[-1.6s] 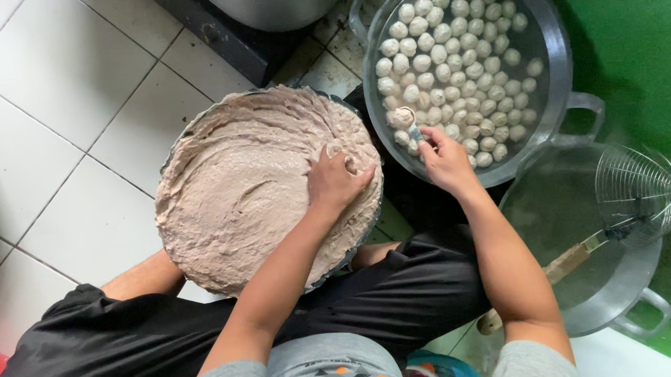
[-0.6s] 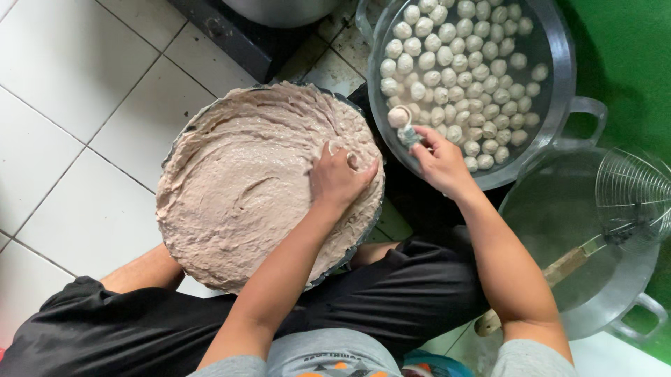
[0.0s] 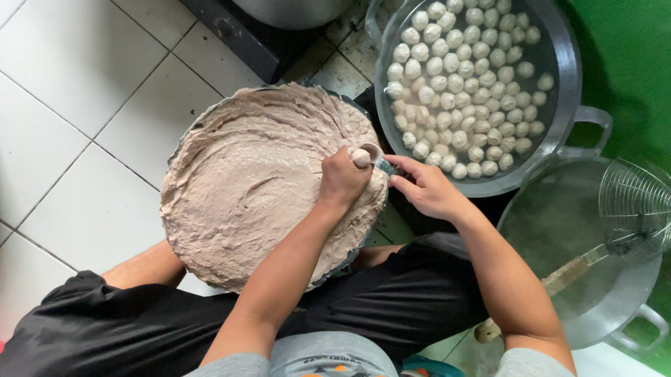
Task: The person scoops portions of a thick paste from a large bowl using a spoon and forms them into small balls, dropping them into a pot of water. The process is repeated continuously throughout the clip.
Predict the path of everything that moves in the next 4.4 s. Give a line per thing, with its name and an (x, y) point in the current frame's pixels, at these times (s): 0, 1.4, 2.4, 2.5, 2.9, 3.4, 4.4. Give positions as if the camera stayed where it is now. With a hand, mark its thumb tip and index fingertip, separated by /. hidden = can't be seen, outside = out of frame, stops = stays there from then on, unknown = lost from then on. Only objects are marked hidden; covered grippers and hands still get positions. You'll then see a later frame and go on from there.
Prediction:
small measuring spoon with blue-green handle: (377, 159) (378, 164) (375, 159) (373, 163) (416, 118) (405, 136) (447, 139)
left hand: (371, 158)/(359, 157) (376, 162)/(366, 156) (370, 159)/(357, 155) (371, 160)/(362, 156) (374, 160)/(354, 149) (378, 156)/(363, 154) (382, 170)/(363, 167)
right hand: (391, 180)/(382, 158) (391, 180)/(379, 168) (391, 180)/(382, 158) (388, 180)/(378, 160) (421, 141)/(421, 120) (415, 155)/(410, 144) (452, 155)/(455, 141)

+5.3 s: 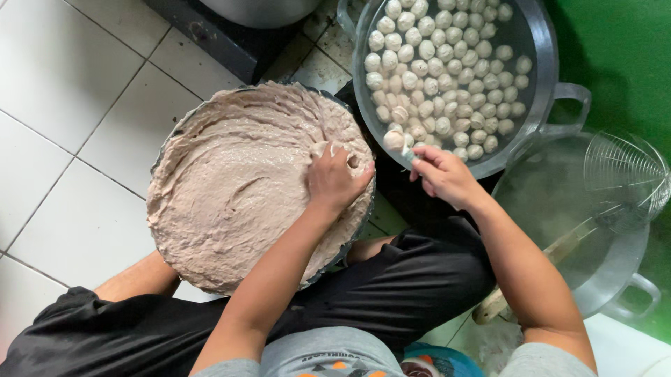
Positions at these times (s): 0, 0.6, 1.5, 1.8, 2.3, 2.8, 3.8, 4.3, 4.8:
small measuring spoon with blue-green handle: (403, 148) (387, 155) (448, 107) (459, 100) (371, 150) (401, 129) (375, 149) (437, 102) (416, 107)
left hand: (371, 168)/(348, 162) (370, 163)/(352, 160) (311, 107)/(273, 102) (350, 133)/(337, 145) (365, 152)/(350, 151) (357, 159)/(335, 160) (368, 159)/(344, 153) (376, 170)/(351, 166) (366, 156)/(352, 155)
right hand: (416, 163)/(406, 157) (405, 171)/(394, 157) (450, 123)/(459, 108) (458, 117)/(471, 103) (386, 170)/(377, 150) (410, 150)/(407, 133) (392, 166)/(380, 148) (440, 125)/(445, 102) (427, 132)/(422, 124)

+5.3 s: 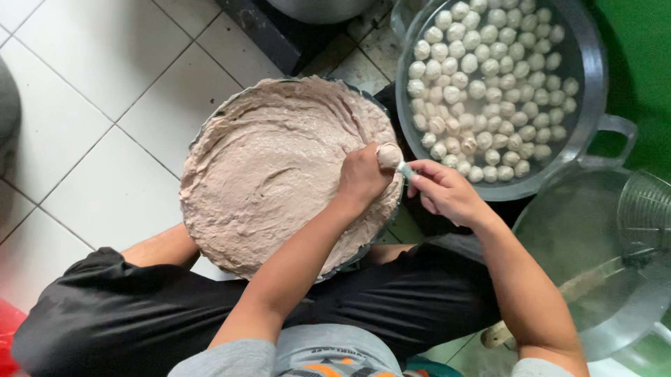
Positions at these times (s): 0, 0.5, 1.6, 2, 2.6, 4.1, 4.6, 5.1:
small measuring spoon with blue-green handle: (396, 161) (485, 111) (396, 159) (452, 125) (487, 107) (398, 159) (450, 125) (479, 109)
left hand: (394, 166)/(384, 155) (240, 146)/(197, 154) (394, 157)/(385, 152) (389, 162)/(369, 153) (394, 154)/(381, 154) (391, 158)/(381, 153) (382, 154)/(355, 148) (395, 159)/(376, 154)
right hand: (416, 177)/(403, 167) (476, 136)/(488, 118) (410, 177)/(403, 160) (456, 146)/(451, 133) (484, 131)/(491, 121) (409, 179)/(402, 155) (450, 150)/(455, 126) (477, 135)/(482, 123)

